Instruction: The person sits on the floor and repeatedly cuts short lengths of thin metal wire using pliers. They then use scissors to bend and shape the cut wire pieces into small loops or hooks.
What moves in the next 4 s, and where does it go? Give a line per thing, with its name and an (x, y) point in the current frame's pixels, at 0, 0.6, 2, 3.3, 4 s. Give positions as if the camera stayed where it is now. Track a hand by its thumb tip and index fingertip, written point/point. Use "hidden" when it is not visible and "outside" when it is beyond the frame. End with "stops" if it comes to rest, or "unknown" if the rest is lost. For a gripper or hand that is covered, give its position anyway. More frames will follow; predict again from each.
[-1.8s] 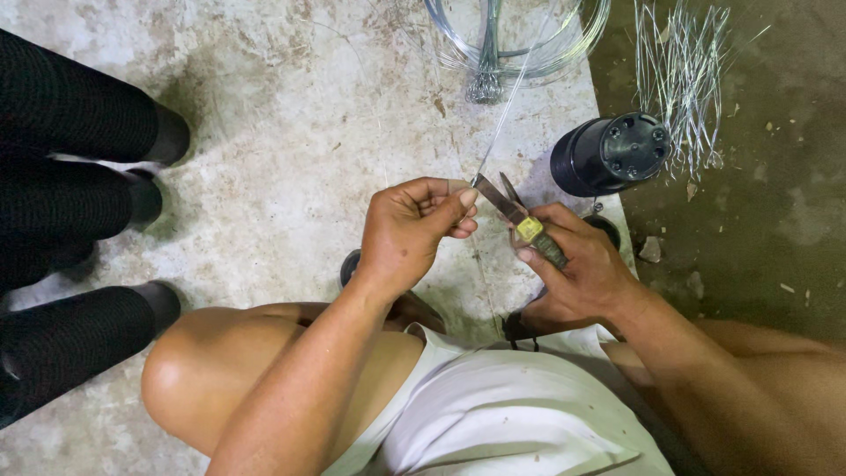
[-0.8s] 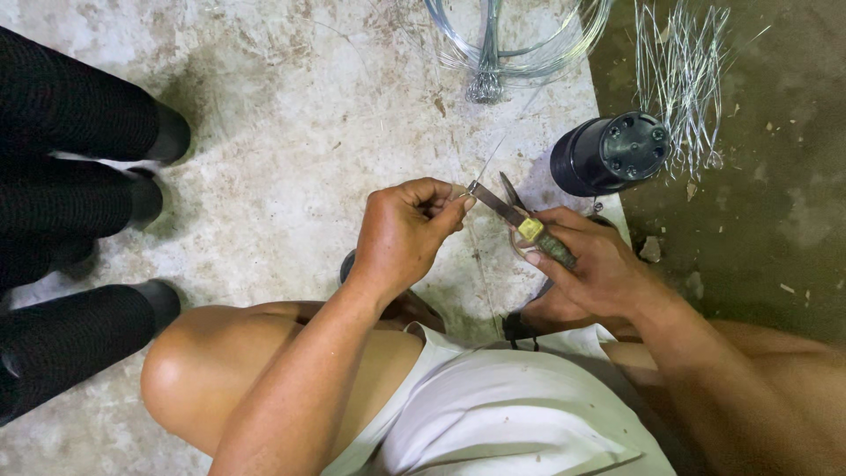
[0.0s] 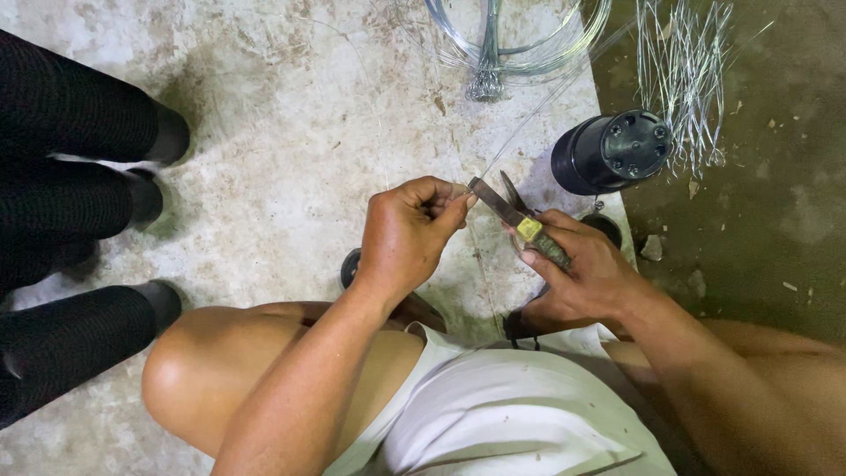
pliers with yellow and pink handles: (526, 227) (525, 218) (525, 225) (636, 136) (637, 143)
thin wire with twisted loop: (522, 127) (524, 115) (512, 136) (628, 119) (621, 171)
left hand: (470, 201)/(464, 205) (465, 192)/(457, 191) (467, 197)/(473, 201) (498, 216)/(497, 215) (517, 233)/(513, 229)
right hand: (528, 257)/(516, 236) (524, 255)/(510, 243) (527, 253)/(515, 235) (587, 174)/(603, 148) (595, 185)/(580, 198)

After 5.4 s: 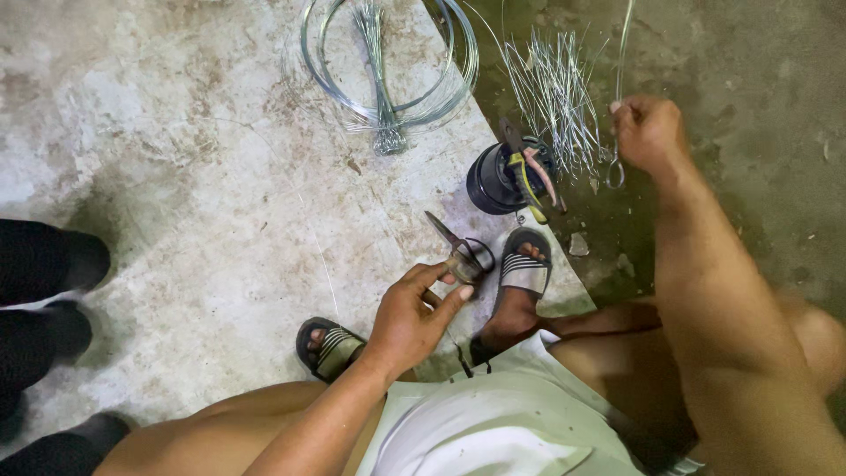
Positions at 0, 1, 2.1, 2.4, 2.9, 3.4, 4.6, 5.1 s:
thin silver wire piece: hidden (397, 133) (386, 113) (384, 206) (408, 304) (488, 315) (419, 240) (417, 241)
left hand: (465, 294)/(456, 263) (415, 289)/(407, 258) (419, 274)/(417, 249) (309, 226)/(313, 215) (280, 246)/(281, 222) (326, 241)/(337, 221) (410, 252)/(413, 243) (409, 251)/(415, 242)
right hand: (617, 108)/(617, 116) (407, 135)/(404, 133) (402, 102)/(397, 98) (439, 194)/(440, 190) (516, 242)/(524, 220) (512, 220)/(501, 192) (447, 260)/(435, 219) (437, 270)/(426, 225)

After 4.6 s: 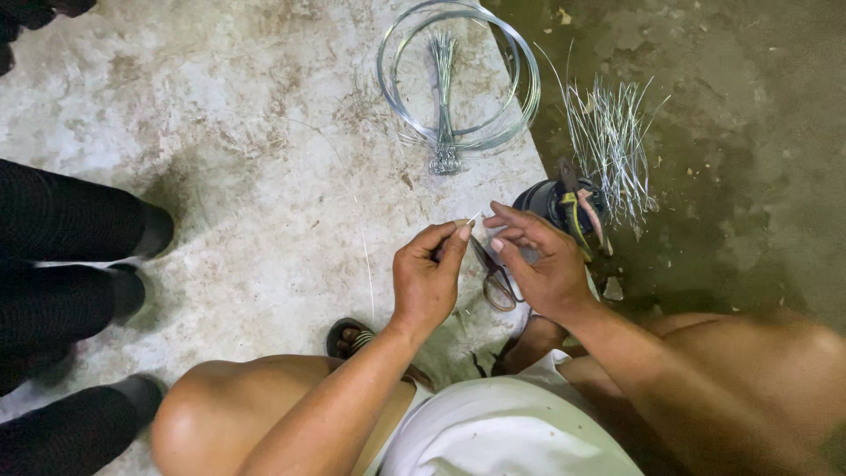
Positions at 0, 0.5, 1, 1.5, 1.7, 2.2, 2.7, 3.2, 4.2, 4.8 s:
thin silver wire piece: (476, 225) (474, 226) (445, 275) (439, 258) (429, 256) (442, 255) (441, 247) (450, 201) (420, 223) (425, 224)
left hand: (467, 234)/(468, 229) (465, 233)/(470, 229) (430, 205)/(444, 202) (404, 209)/(421, 206) (355, 212)/(371, 208) (325, 222)/(340, 225) (338, 215)/(354, 217) (453, 243)/(426, 222) (492, 263)/(490, 265) (490, 260)/(486, 265)
right hand: (498, 245)/(494, 207) (488, 253)/(485, 211) (455, 291)/(452, 283) (491, 276)/(492, 270) (528, 273)/(530, 266) (559, 278)/(564, 268) (545, 263)/(543, 264) (528, 239)/(530, 243) (502, 272)/(497, 275) (504, 273)/(499, 273)

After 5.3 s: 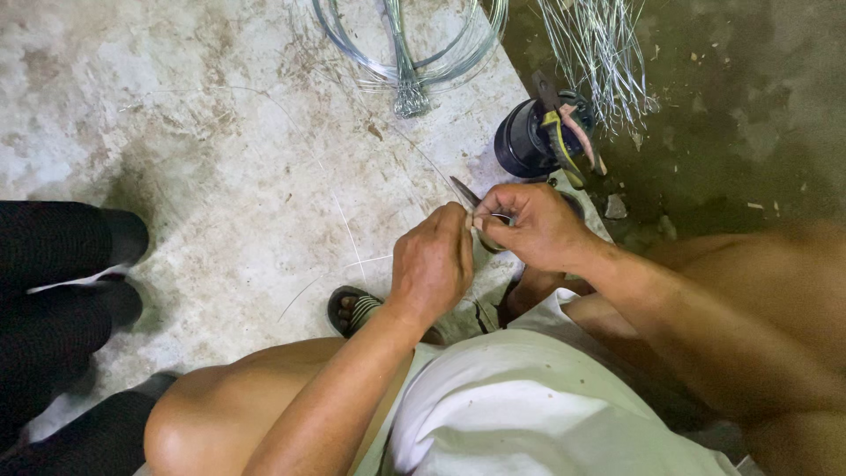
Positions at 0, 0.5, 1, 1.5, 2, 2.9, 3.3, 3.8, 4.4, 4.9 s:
thin silver wire piece: (416, 238) (432, 185) (432, 211) (433, 193) (433, 180) (473, 215) (509, 233) (599, 192) (678, 72) (523, 142)
left hand: (469, 226)/(459, 227) (468, 227)/(462, 245) (475, 237)/(466, 252) (472, 233)/(462, 248) (476, 236)/(466, 247) (470, 224)/(469, 199) (493, 245)/(492, 240) (471, 250)/(479, 236) (372, 215)/(310, 203) (391, 209)/(391, 188)
right hand: (481, 229)/(480, 226) (488, 235)/(486, 220) (490, 240)/(488, 243) (498, 250)/(490, 229) (491, 237)/(484, 241) (503, 219)/(503, 222) (535, 214)/(544, 226) (708, 129)/(713, 142) (726, 100)/(717, 126) (538, 145)/(529, 153)

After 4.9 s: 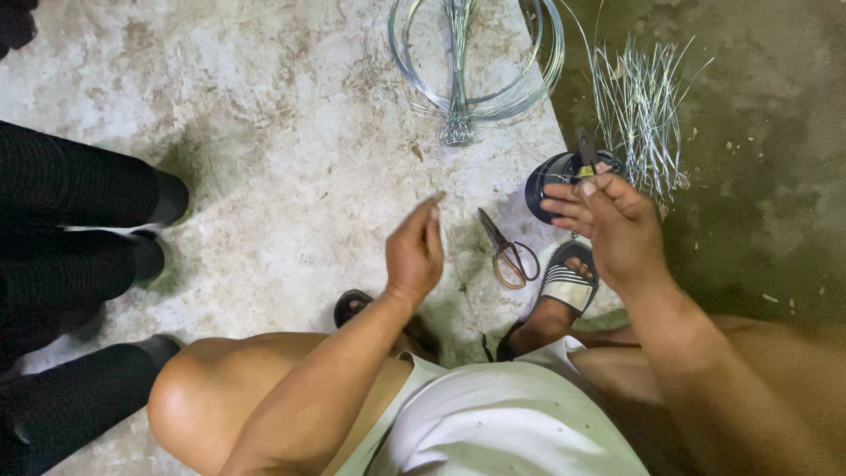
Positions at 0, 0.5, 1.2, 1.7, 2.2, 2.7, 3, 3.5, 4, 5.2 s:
thin silver wire piece: (575, 178) (604, 102) (507, 172) (503, 212) (501, 199) (506, 207) (502, 214) (500, 219) (510, 218) (512, 228)
left hand: (434, 217)/(438, 198) (433, 289)/(441, 285) (491, 242)/(476, 250) (500, 226)/(493, 206) (472, 222)/(471, 216) (490, 226)/(487, 217) (487, 228)/(491, 211) (487, 229)/(489, 216) (488, 235)/(500, 210) (500, 239)/(501, 233)
right hand: (588, 184)/(578, 190) (704, 140)/(691, 144) (560, 193)/(552, 205) (512, 222)/(507, 226) (537, 200)/(527, 195) (534, 208)/(526, 203) (528, 214)/(522, 203) (538, 219)/(525, 207) (533, 217)/(527, 216) (544, 224)/(533, 226)

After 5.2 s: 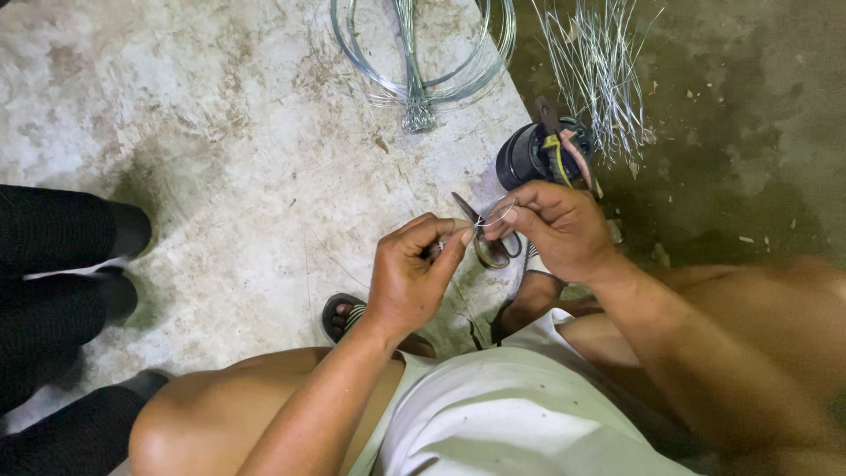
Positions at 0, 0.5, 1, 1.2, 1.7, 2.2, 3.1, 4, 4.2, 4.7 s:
thin silver wire piece: (478, 222) (476, 228) (471, 222) (473, 223) (469, 240) (484, 265) (481, 245) (478, 235) (480, 237) (487, 266)
left hand: (467, 237)/(468, 231) (466, 240)/(464, 234) (456, 230)/(458, 232) (459, 231)/(460, 236) (463, 239)/(460, 236) (484, 276)/(487, 273) (474, 251)/(472, 245) (465, 242)/(466, 234) (467, 245)/(467, 235) (479, 278)/(484, 266)
right hand: (511, 213)/(500, 217) (505, 218)/(497, 222) (499, 226)/(497, 218) (497, 222)/(496, 213) (488, 252)/(482, 242) (500, 251)/(493, 253) (500, 256)/(499, 246) (498, 247)/(491, 247) (497, 251)/(499, 250) (501, 251)/(496, 253)

